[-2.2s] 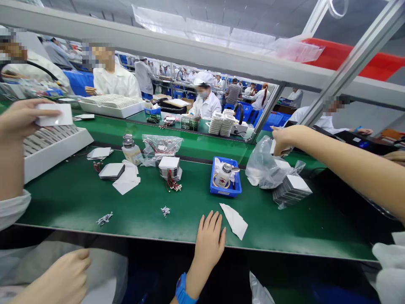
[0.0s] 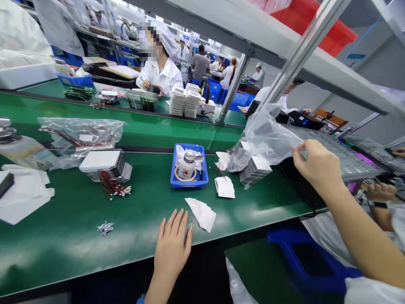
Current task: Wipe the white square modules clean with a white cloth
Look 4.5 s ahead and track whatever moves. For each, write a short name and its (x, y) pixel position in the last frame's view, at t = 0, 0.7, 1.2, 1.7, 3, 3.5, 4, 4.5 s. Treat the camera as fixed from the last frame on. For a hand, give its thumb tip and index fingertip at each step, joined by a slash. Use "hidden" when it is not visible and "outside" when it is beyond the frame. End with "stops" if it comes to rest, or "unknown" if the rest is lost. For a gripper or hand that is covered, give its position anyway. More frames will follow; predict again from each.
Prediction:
clear plastic bag: (270, 139) (292, 167) (290, 195) (279, 166) (264, 163) (264, 163) (264, 163) hidden
white square module: hidden hidden hidden hidden (214, 196) (174, 216) (184, 216) (186, 220)
left hand: (188, 228)/(188, 213) (189, 228)/(188, 214) (189, 227)/(188, 213) (189, 227)/(188, 213) (182, 226)/(186, 213) (162, 214)/(166, 208) (185, 212)/(184, 222) (184, 212)/(189, 222)
right hand: (295, 148)/(298, 148) (310, 198)/(307, 203) (306, 209)/(300, 211) (269, 186)/(271, 185) (218, 187)/(216, 191) (174, 206)/(167, 200) (179, 205)/(171, 204) (178, 209)/(173, 212)

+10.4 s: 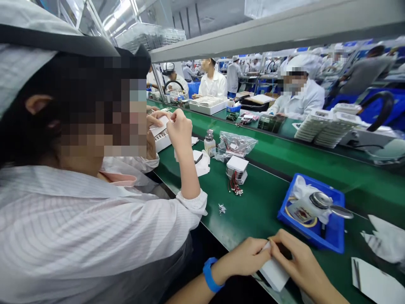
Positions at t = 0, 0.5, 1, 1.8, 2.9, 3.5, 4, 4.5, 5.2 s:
white square module: (273, 267) (257, 242) (257, 243) (258, 244) (256, 239) (251, 239) (251, 238) (251, 236) (250, 230)
left hand: (273, 250)/(265, 259) (258, 227)/(255, 239) (258, 227)/(255, 240) (259, 229)/(254, 242) (255, 228)/(253, 241) (251, 227)/(249, 239) (252, 227)/(253, 239) (252, 226)/(250, 239) (249, 227)/(258, 227)
right hand: (271, 243)/(271, 249) (253, 222)/(253, 227) (254, 223)/(253, 230) (255, 224)/(254, 231) (253, 223)/(249, 226) (250, 223)/(248, 225) (251, 225)/(247, 225) (251, 219)/(247, 220) (248, 220)/(248, 222)

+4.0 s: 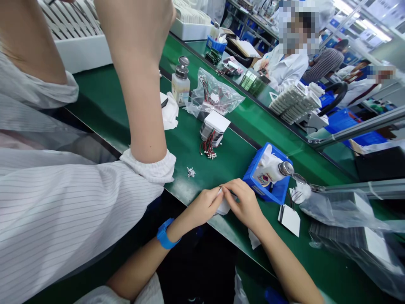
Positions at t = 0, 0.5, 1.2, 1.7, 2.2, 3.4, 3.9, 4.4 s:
white square module: (222, 203) (223, 201) (223, 197) (223, 197) (224, 196) (221, 196) (222, 196) (220, 193)
left hand: (224, 193)/(223, 203) (225, 192)/(219, 203) (221, 192)/(230, 192) (222, 192)/(232, 185) (222, 194)/(233, 186) (220, 193)/(232, 185) (221, 193)/(231, 188) (223, 193)/(229, 195)
right hand: (224, 191)/(219, 191) (226, 186)/(221, 187) (224, 188)/(223, 190) (226, 188)/(223, 191) (228, 188)/(226, 190) (221, 189)/(223, 190) (225, 188)/(223, 192) (227, 186)/(228, 187)

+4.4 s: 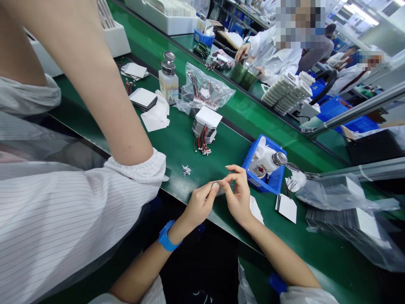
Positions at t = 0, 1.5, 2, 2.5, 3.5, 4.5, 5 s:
white square module: (216, 187) (179, 205) (181, 234) (179, 235) (234, 239) (230, 216) (230, 214)
folded white cloth: (256, 211) (256, 211) (256, 211) (256, 211) (254, 220) (246, 215) (245, 214)
left hand: (218, 187)/(225, 189) (174, 200)/(181, 198) (174, 227)/(181, 233) (173, 226)/(181, 234) (233, 233)/(223, 241) (230, 206)/(224, 205) (229, 206)/(224, 207)
right hand: (222, 180)/(223, 181) (241, 165)/(235, 170) (185, 163)/(185, 167) (185, 180)/(182, 166) (246, 197)/(246, 197) (234, 202)/(230, 200) (234, 198)/(231, 200)

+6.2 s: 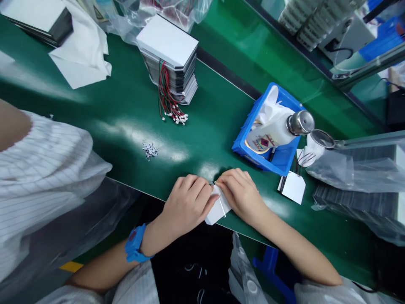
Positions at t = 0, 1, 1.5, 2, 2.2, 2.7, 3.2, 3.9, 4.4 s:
white square module: (216, 205) (216, 204) (217, 203) (216, 205) (216, 207) (203, 229) (212, 256) outside (219, 302)
folded white cloth: (224, 189) (249, 204) (250, 211) (247, 196) (255, 205) stops
left hand: (216, 196)/(209, 194) (214, 193)/(216, 181) (211, 192)/(215, 180) (212, 195)/(218, 187) (211, 195)/(217, 186) (191, 221)/(185, 206) (202, 242)/(213, 232) (200, 291)/(219, 267) (200, 294)/(219, 262)
right hand: (220, 183)/(219, 186) (236, 185)/(234, 186) (238, 197)/(234, 197) (246, 203)/(241, 192) (221, 220)/(226, 205) (218, 229)/(213, 226) (242, 264)/(237, 254) (250, 287)/(244, 283) (244, 302)/(237, 296)

